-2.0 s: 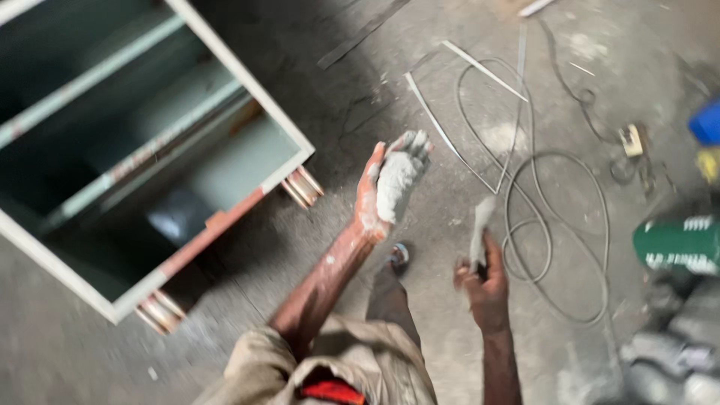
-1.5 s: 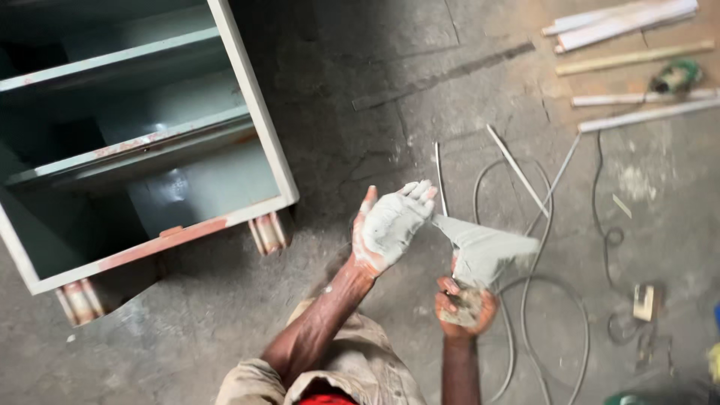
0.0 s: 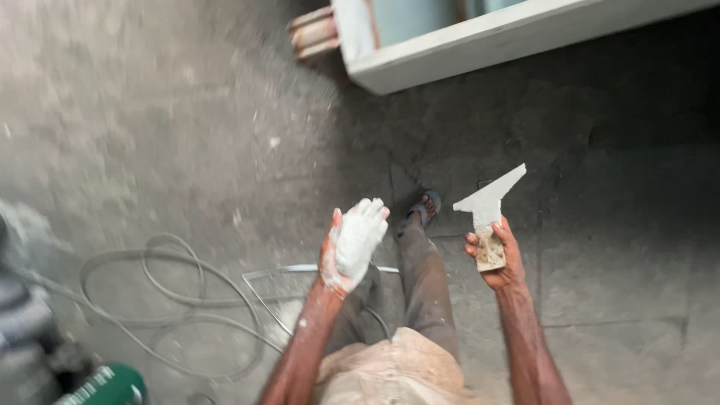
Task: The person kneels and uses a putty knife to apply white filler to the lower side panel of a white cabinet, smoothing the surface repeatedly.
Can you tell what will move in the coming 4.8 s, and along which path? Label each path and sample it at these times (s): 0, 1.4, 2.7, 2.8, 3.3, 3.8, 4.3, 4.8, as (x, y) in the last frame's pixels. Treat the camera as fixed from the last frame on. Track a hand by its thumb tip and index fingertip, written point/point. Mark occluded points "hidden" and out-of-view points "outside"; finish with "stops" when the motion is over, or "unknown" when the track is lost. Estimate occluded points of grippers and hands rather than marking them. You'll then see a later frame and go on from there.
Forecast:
T-shaped putty knife: (487, 216) (387, 196) (367, 133) (367, 131) (369, 125) (368, 140) (365, 197) (371, 203)
lump of white filler: (358, 240) (358, 185) (345, 211) (344, 212) (346, 215) (345, 213) (349, 184) (349, 186)
left hand: (334, 214)/(369, 201) (347, 173)/(359, 165) (331, 197)/(346, 191) (330, 198)/(345, 192) (333, 202)/(348, 196) (330, 200)/(344, 195) (329, 185)/(344, 168) (319, 181)/(351, 166)
right hand: (497, 227)/(489, 211) (390, 201)/(385, 191) (364, 150)/(366, 141) (364, 149)/(365, 139) (364, 141)/(367, 136) (363, 154)/(368, 144) (372, 217)/(366, 197) (381, 219)/(377, 200)

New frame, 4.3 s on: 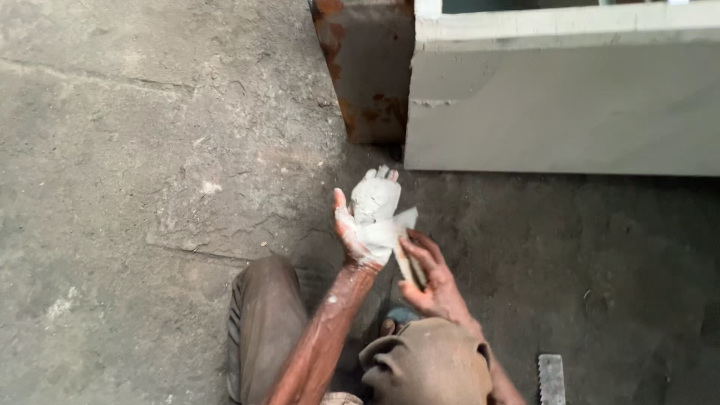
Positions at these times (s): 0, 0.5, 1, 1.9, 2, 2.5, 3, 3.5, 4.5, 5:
T-shaped putty knife: (398, 241) (396, 262) (485, 98) (443, 171) (443, 172) (411, 247) (418, 251) (434, 200) (441, 181) (451, 188)
lump of white filler: (375, 206) (373, 208) (339, 255) (355, 244) (366, 230) (378, 204) (353, 202) (321, 254) (316, 266) (328, 251)
left hand: (334, 192)/(374, 171) (319, 176)/(390, 172) (317, 221)/(350, 220) (332, 214)/(361, 210) (341, 202)/(371, 197) (346, 178)/(385, 164) (314, 166)/(368, 167) (295, 224)/(331, 219) (288, 238)/(324, 231) (299, 219)/(335, 211)
right hand: (401, 287)/(401, 242) (410, 299)/(404, 262) (451, 146)/(487, 106) (421, 185)/(443, 168) (422, 198)/(440, 174) (416, 279)/(419, 241) (429, 270)/(414, 258) (452, 210)/(437, 199) (456, 175)/(441, 166) (484, 199)/(466, 195)

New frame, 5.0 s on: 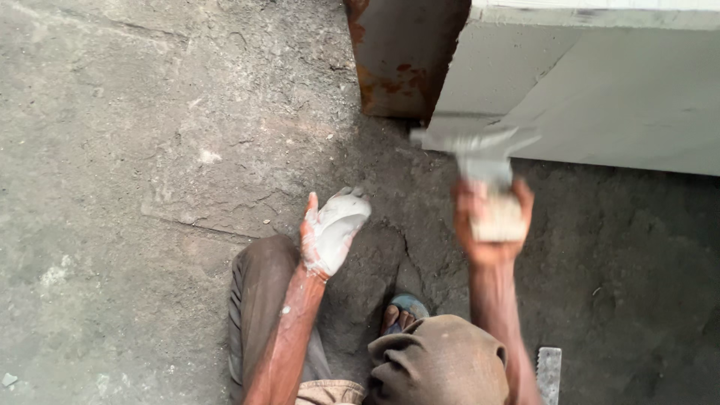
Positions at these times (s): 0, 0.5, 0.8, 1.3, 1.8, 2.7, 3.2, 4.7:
T-shaped putty knife: (485, 171) (389, 240) (433, 246) (414, 250) (436, 263) (439, 237) (469, 240) (527, 138)
lump of white filler: (339, 231) (374, 205) (376, 200) (400, 213) (428, 240) (399, 194) (390, 189) (418, 215)
left hand: (308, 195)/(347, 187) (331, 184)/(377, 170) (328, 164)/(388, 154) (396, 164)/(437, 169) (380, 142)/(447, 148) (364, 152)/(417, 142) (371, 142)/(408, 149) (407, 173)/(433, 178)
right hand: (522, 186)/(502, 180) (393, 288)/(397, 239) (434, 271)/(438, 233) (444, 256)/(408, 234) (475, 266)/(440, 268) (443, 283)/(449, 234) (485, 268)/(466, 233) (485, 160)/(529, 140)

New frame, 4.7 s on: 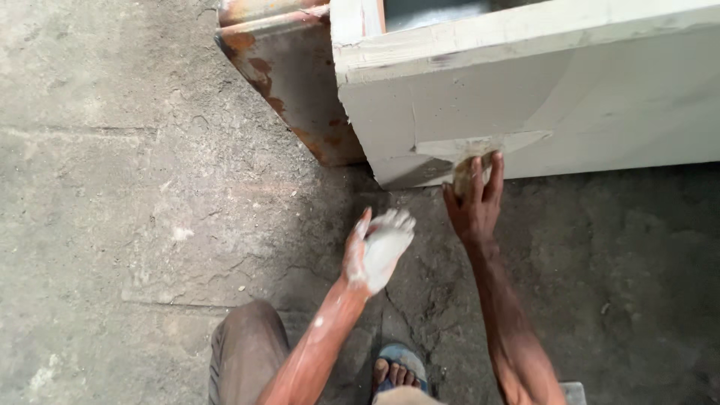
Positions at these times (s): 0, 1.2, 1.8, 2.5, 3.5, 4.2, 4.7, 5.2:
T-shaped putty knife: (477, 158) (504, 135) (471, 157) (409, 256) (481, 181) (432, 254) (380, 279) (396, 302)
lump of white filler: (384, 251) (350, 262) (347, 274) (389, 231) (322, 290) (331, 268) (347, 254) (359, 248)
left hand: (364, 212)/(393, 211) (326, 222)/(360, 222) (328, 236)/(355, 233) (354, 206)/(385, 187) (305, 253)/(337, 251) (313, 232)/(344, 229) (303, 234)/(340, 211) (309, 205)/(379, 202)
right hand: (445, 183)/(476, 160) (468, 185)/(516, 144) (442, 173)/(472, 154) (417, 301)/(417, 256) (459, 203)/(489, 181) (452, 285)/(427, 269) (397, 328)/(388, 276) (414, 334)/(397, 298)

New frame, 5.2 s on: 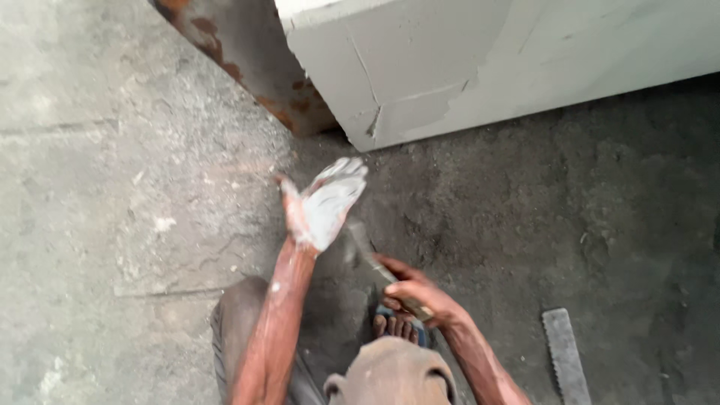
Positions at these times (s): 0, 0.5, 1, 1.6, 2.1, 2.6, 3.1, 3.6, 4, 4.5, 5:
T-shaped putty knife: (374, 261) (465, 147) (396, 142) (433, 136) (388, 197) (328, 253) (370, 239) (347, 188) (351, 178) (322, 153) (307, 180)
lump of white filler: (328, 209) (306, 258) (302, 264) (306, 255) (297, 233) (296, 230) (293, 268) (250, 279) (256, 278) (260, 280) (269, 272)
left hand: (272, 171)/(344, 162) (281, 224)/(315, 220) (278, 228)/(313, 222) (282, 223)/(312, 214) (267, 207)/(307, 196) (247, 227)/(281, 195) (247, 245)/(289, 212) (211, 268)/(236, 237) (217, 267)/(248, 237) (221, 266)/(253, 240) (225, 258)/(263, 229)
right hand: (392, 289)/(375, 258) (460, 168)/(472, 146) (383, 142)/(411, 136) (417, 152)/(441, 133) (412, 223)/(388, 214) (359, 293)/(336, 246) (400, 263)/(372, 255) (382, 195)/(353, 189) (384, 181)/(360, 177) (365, 167)/(335, 157) (341, 220)/(312, 191)

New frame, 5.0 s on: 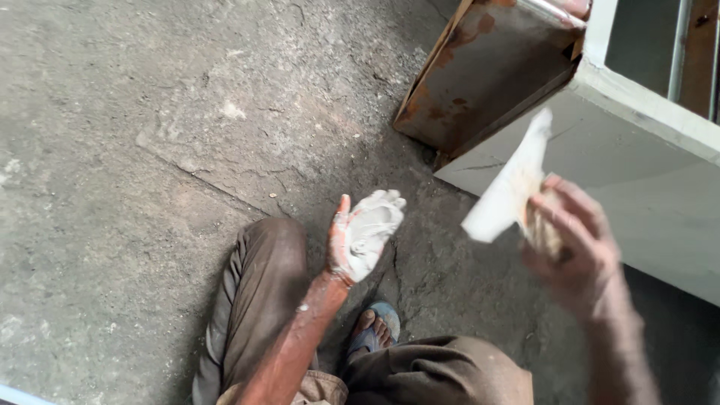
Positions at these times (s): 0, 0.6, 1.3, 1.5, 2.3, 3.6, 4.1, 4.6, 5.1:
T-shaped putty knife: (520, 191) (479, 268) (470, 295) (476, 305) (689, 194) (494, 255) (490, 279) (638, 247) (562, 219)
lump of white filler: (370, 233) (428, 227) (464, 273) (470, 286) hidden hidden hidden hidden hidden
left hand: (339, 199)/(381, 193) (415, 179)/(457, 189) (460, 199)/(489, 221) (488, 186)/(539, 218) (398, 238)/(411, 250) (472, 205)/(477, 217) (498, 220)/(496, 221) (455, 252)/(448, 246) (387, 250)/(383, 248)
right hand: (522, 235)/(529, 203) (493, 293)/(480, 259) (491, 311)/(466, 296) (502, 313)/(477, 299) (631, 219)/(702, 205) (473, 292)/(509, 261) (493, 304)/(491, 269) (595, 284)/(639, 253) (520, 214)/(568, 216)

